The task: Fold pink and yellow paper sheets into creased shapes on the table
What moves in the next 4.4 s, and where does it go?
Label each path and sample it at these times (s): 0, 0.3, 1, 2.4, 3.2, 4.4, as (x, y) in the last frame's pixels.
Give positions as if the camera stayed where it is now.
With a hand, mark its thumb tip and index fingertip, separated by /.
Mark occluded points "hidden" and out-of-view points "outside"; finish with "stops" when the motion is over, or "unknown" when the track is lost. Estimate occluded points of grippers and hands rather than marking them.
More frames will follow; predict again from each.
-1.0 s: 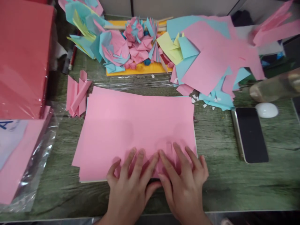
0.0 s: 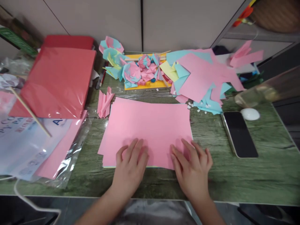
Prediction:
small folded pink paper: (163, 155) (164, 156) (166, 136) (167, 142) (168, 143) (170, 144)
left hand: (145, 156)/(148, 149) (151, 154)/(156, 147) (169, 131)/(161, 140) (171, 139)/(162, 145) (165, 136)/(162, 139) (163, 134)/(161, 137)
right hand: (173, 156)/(172, 148) (175, 152)/(172, 148) (188, 121)/(172, 116) (173, 128)/(173, 137) (165, 136)/(166, 135) (165, 135)/(167, 138)

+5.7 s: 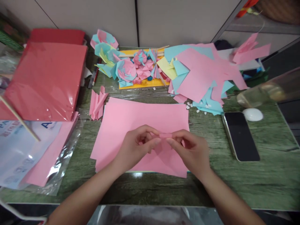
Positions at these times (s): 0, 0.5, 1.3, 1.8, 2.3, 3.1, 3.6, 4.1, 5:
small folded pink paper: (165, 138) (164, 139) (164, 139) (166, 137) (166, 132) (164, 128) (165, 130) (165, 130) (165, 127)
left hand: (161, 140)/(158, 137) (160, 142)/(154, 137) (162, 146)/(162, 137) (166, 147)/(162, 140) (165, 145)/(160, 139) (163, 142)/(158, 138) (164, 143)/(157, 138) (164, 145)/(159, 138) (163, 144)/(159, 146)
right hand: (168, 140)/(169, 141) (167, 145)/(165, 141) (164, 144)/(166, 140) (164, 140)/(165, 136) (164, 139)/(170, 122) (167, 136)/(170, 130) (162, 139)/(168, 145) (163, 139)/(169, 147) (164, 137)/(171, 146)

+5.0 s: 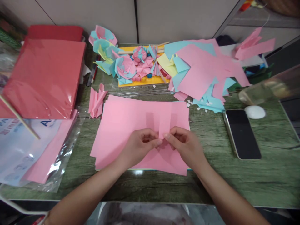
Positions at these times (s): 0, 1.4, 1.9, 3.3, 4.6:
small folded pink paper: (165, 124) (165, 127) (162, 129) (161, 146) (164, 147)
left hand: (163, 141)/(159, 144) (163, 142)/(157, 143) (163, 142)/(156, 144) (157, 136)/(159, 140) (160, 135)/(158, 138)
right hand: (164, 134)/(170, 143) (162, 141)/(168, 145) (163, 139)/(171, 146) (171, 144)/(156, 134) (161, 139)/(168, 144)

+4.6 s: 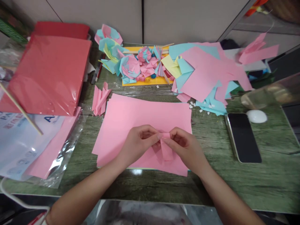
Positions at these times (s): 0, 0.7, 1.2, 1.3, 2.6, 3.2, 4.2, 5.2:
small folded pink paper: (166, 147) (168, 148) (168, 148) (168, 148) (167, 145) (166, 144) (160, 150) (161, 146)
left hand: (163, 135)/(161, 138) (163, 136)/(162, 139) (164, 138)/(162, 142) (164, 138)/(162, 142) (161, 134)/(160, 139) (165, 140)/(160, 144) (166, 143)/(166, 139) (164, 140)/(165, 135)

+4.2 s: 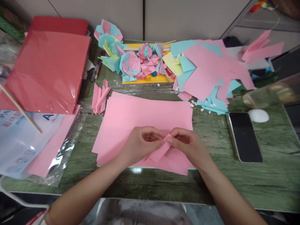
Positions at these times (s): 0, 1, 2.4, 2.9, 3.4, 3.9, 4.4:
small folded pink paper: (161, 149) (162, 145) (167, 127) stops
left hand: (167, 142)/(167, 138) (165, 139)/(165, 134) (164, 136)/(160, 138) (165, 141)/(164, 139) (168, 142)/(164, 139) (168, 142)/(165, 138) (165, 139)/(165, 137)
right hand: (167, 139)/(170, 144) (167, 137)/(167, 142) (172, 141)/(165, 140) (167, 140)/(169, 137) (167, 137)/(170, 136) stops

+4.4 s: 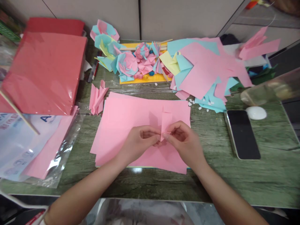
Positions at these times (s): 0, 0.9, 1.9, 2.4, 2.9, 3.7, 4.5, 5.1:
small folded pink paper: (166, 124) (163, 128) (161, 126) (160, 126) (161, 126) (158, 124) (155, 124) (155, 124)
left hand: (163, 138)/(163, 136) (161, 133)/(158, 136) (162, 132)/(160, 135) (161, 132)/(159, 135) (165, 142)/(159, 135) (162, 138)/(156, 133) (160, 136)/(156, 131) (160, 135)/(158, 129)
right hand: (164, 134)/(169, 134) (162, 138)/(165, 133) (164, 134)/(168, 126) (164, 134)/(167, 125) (164, 135)/(169, 125) (163, 135)/(166, 140) (163, 137)/(168, 144) (162, 138)/(165, 143)

